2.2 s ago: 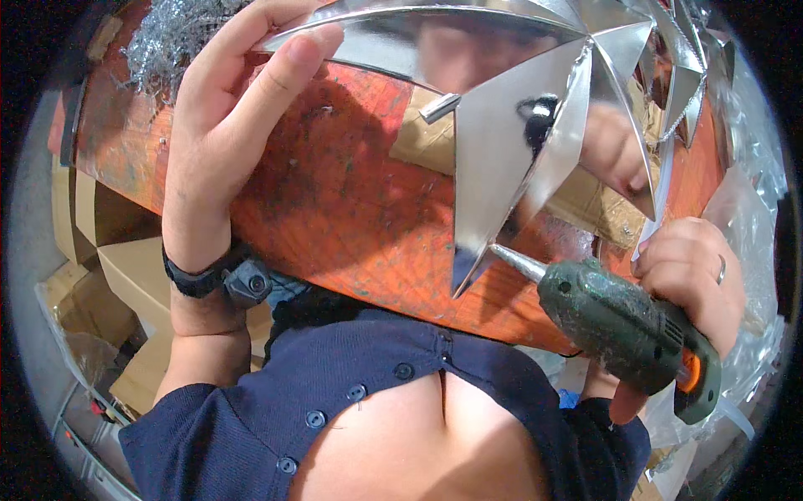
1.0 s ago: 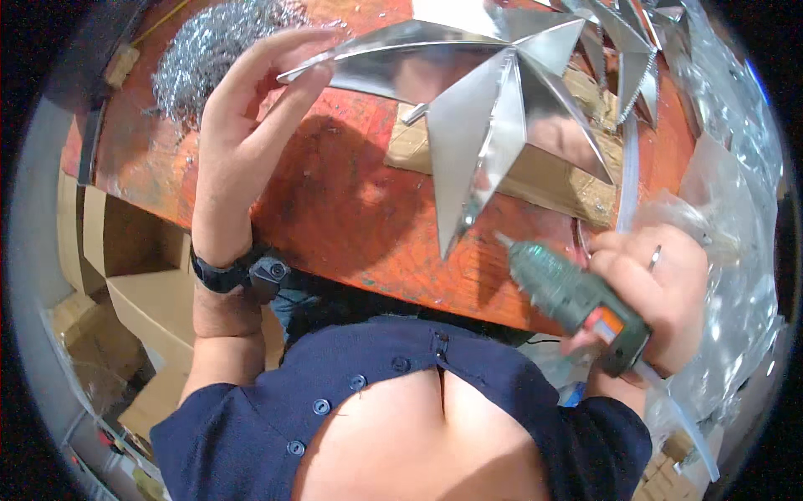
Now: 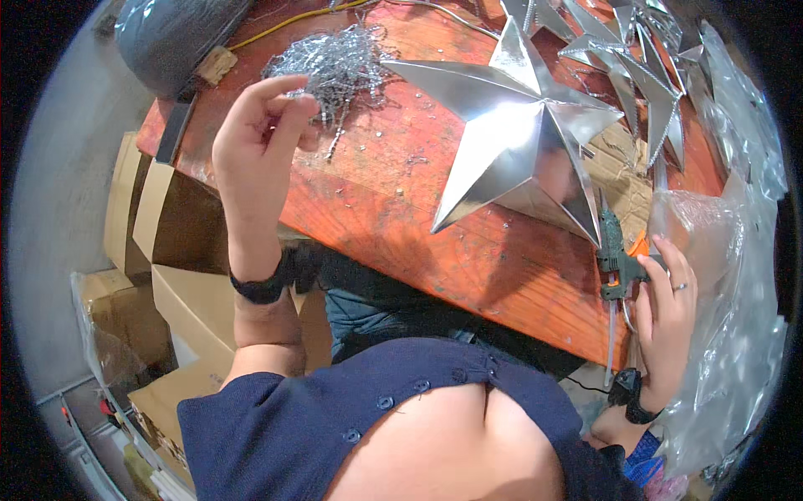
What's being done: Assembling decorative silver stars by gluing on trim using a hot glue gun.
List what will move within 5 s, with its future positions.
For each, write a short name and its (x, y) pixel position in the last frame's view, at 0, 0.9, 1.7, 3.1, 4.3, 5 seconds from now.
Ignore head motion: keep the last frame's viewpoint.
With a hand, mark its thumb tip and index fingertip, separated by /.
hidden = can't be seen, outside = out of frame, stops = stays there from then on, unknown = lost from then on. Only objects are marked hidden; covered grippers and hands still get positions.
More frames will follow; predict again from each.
large silver star: (527, 119) (527, 119) (527, 119) (527, 119) (536, 125) (544, 126)
silver bead trim strand: hidden outside (637, 120) (564, 130) (574, 141) (577, 140)

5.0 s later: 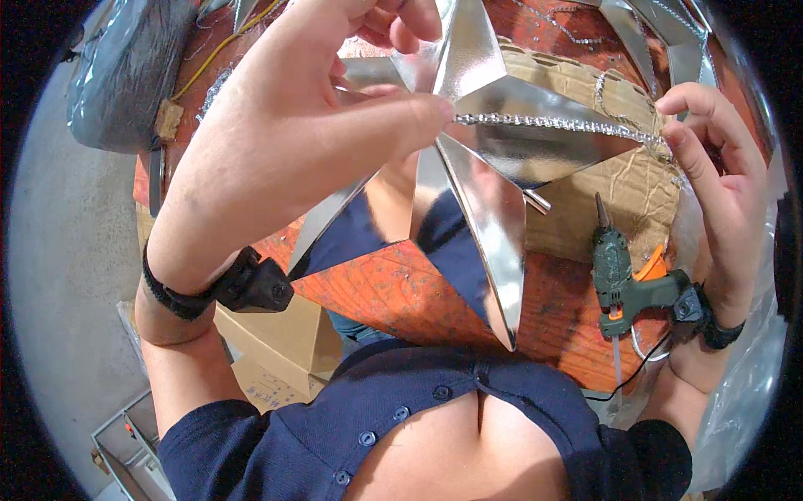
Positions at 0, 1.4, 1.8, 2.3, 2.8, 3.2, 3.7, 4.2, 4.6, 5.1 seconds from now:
large silver star: (442, 148) (459, 138) (456, 134) (443, 136) (440, 143) (433, 152) stops
dark green hot glue gun: (624, 288) (624, 288) (624, 288) (624, 288) (624, 288) (624, 288) (624, 288) (621, 294) hidden (567, 143)
silver bead trim strand: (552, 123) (530, 119) (528, 115) (527, 114) (560, 126) (552, 131) stops
left hand: (497, 99)/(490, 45) (391, 70)/outside (433, 106)/outside (400, 103)/outside (402, 103)/(419, 18) (214, 16)/outside (230, 69)/(240, 27) (257, 63)/(251, 30) (246, 57)/(263, 22) (246, 50)/(247, 29)
right hand: (663, 130)/(659, 113) (635, 143)/(643, 146) (641, 133)/(643, 140) (638, 135)/(634, 139) (738, 165)/(715, 135) (713, 365)/(707, 359) (687, 340)/(687, 323) (657, 313)/(660, 271) (761, 291)/(773, 232) (693, 391)/(661, 65)

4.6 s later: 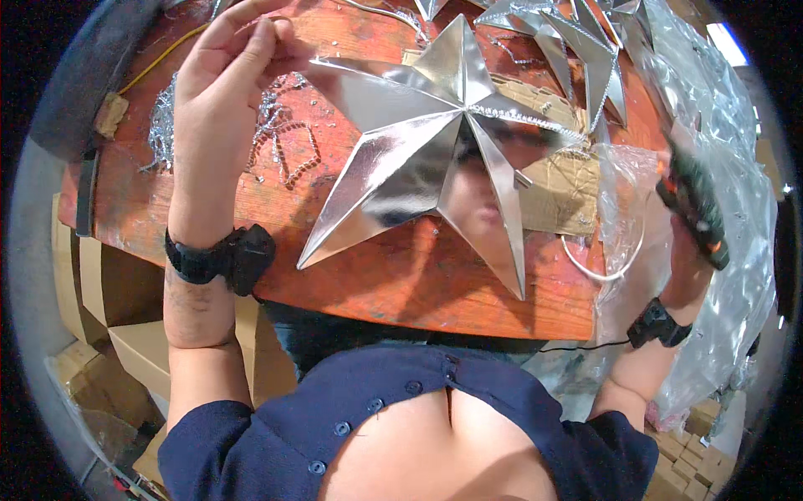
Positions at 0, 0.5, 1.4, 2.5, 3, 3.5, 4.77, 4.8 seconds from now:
large silver star: (452, 132) (452, 132) (443, 115) (455, 131) (453, 128) (456, 132) (436, 141) (435, 140)
dark green hot glue gun: (693, 200) (586, 105) (587, 137) (637, 205) (606, 202) (624, 239) (616, 289) (620, 289)
silver bead trim strand: (529, 120) (529, 120) (503, 113) (520, 120) (517, 117) (520, 118) (542, 112) (543, 112)
left hand: (263, 29)/(280, 4) (259, 25)/(259, 7) (230, 18)/(230, 1) (240, 25)/(243, 7) (249, 17)/(238, 0) (251, 15)/outside (219, 26)/(236, 16) (219, 26)/(235, 15)
right hand: (678, 212)/(678, 173) (665, 203)/(593, 76) (642, 205)/(592, 129) (691, 304)/(629, 185) (617, 233)/(608, 192) (676, 315)/(628, 213) (639, 299)/(623, 264) (644, 310)/(623, 264)

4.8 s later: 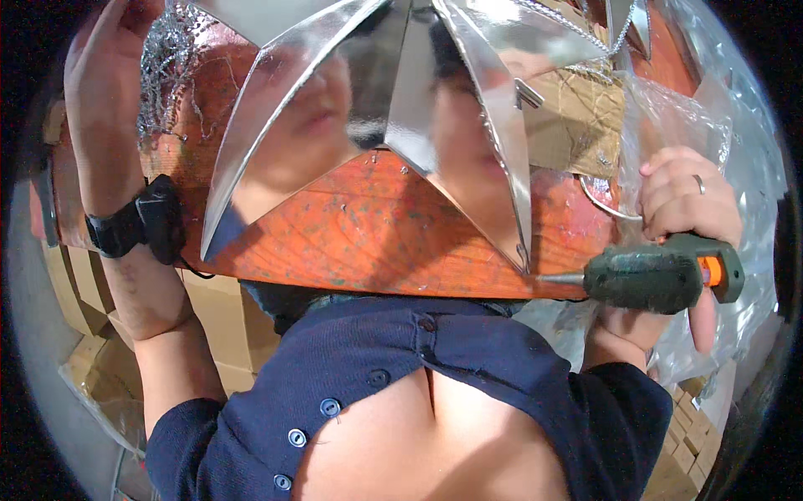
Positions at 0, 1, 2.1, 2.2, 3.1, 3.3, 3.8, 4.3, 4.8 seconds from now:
large silver star: (404, 50) outside stops
dark green hot glue gun: (655, 276) (578, 144) (590, 161) stops
silver bead trim strand: (558, 18) outside stops
silver bead trim strand: hidden hidden hidden hidden hidden hidden outside (516, 37) (477, 41)
right hand: (677, 306)/(657, 234) (644, 188)/(635, 145) (492, 182)/(484, 141) (631, 293)/(677, 38) unknown

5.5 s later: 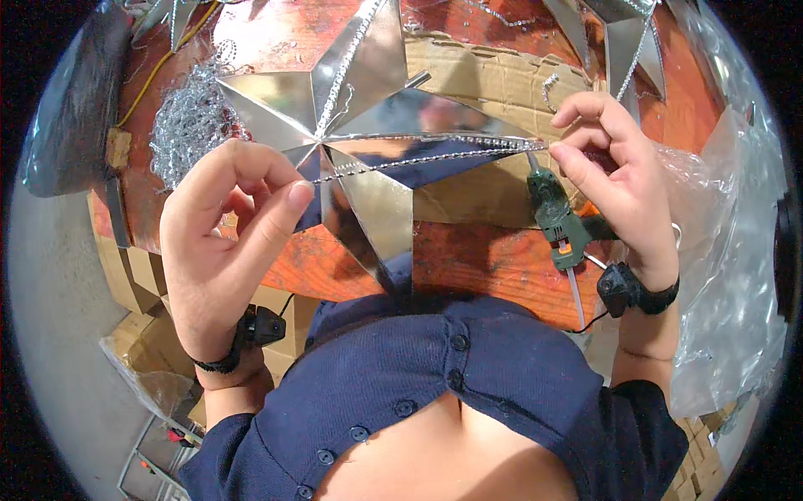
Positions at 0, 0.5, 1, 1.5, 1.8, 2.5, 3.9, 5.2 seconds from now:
silver bead trim strand: (345, 63) (340, 69) (345, 74) (342, 77) (356, 73) (360, 72) (347, 75) (351, 71)
silver bead trim strand: (427, 159) (424, 149) (427, 151) (429, 150) (438, 147) (445, 147) (436, 143) (440, 132)
left hand: (300, 190)/(283, 190) (296, 179)/(281, 183) (298, 167)/(282, 178) (314, 158)/(300, 162) (323, 160)/(308, 164) (273, 134)/(276, 102) (309, 138)/(291, 75) (209, 209)/(215, 179)
right hand: (559, 153)/(559, 125) (560, 148)/(539, 127) (564, 157)/(542, 144) (567, 163)/(538, 148) (580, 168)/(546, 145) (583, 165)/(550, 147) (577, 166)/(540, 146) (612, 244)/(609, 206)

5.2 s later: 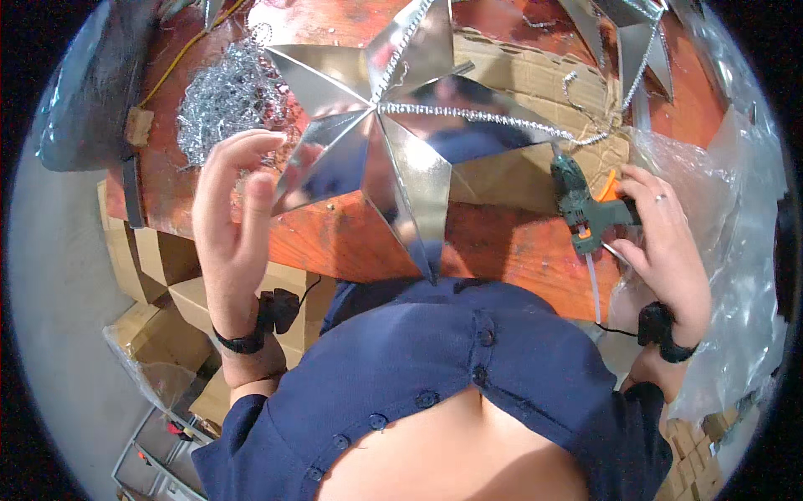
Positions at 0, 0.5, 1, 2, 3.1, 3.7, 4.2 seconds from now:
large silver star: (383, 115) (383, 115) (383, 115) (383, 115) (412, 112) (419, 112) (419, 112)
dark green hot glue gun: (583, 210) (620, 224) (711, 183) (561, 70) (437, 27) (598, 112) (576, 127)
silver bead trim strand: (401, 48) (401, 48) (401, 48) (401, 48) (422, 61) (423, 35) (423, 35)
left hand: (245, 163)/(253, 137) (216, 157)/(221, 133) (218, 157)/(237, 160) (259, 147)/(266, 137) stops
right hand: (630, 234)/(627, 196) (647, 249)/(638, 206) (698, 215)/(694, 146) (587, 166)/(563, 60) (429, 87)/(432, 33) (630, 225)/(607, 55) (587, 219)/(582, 107)

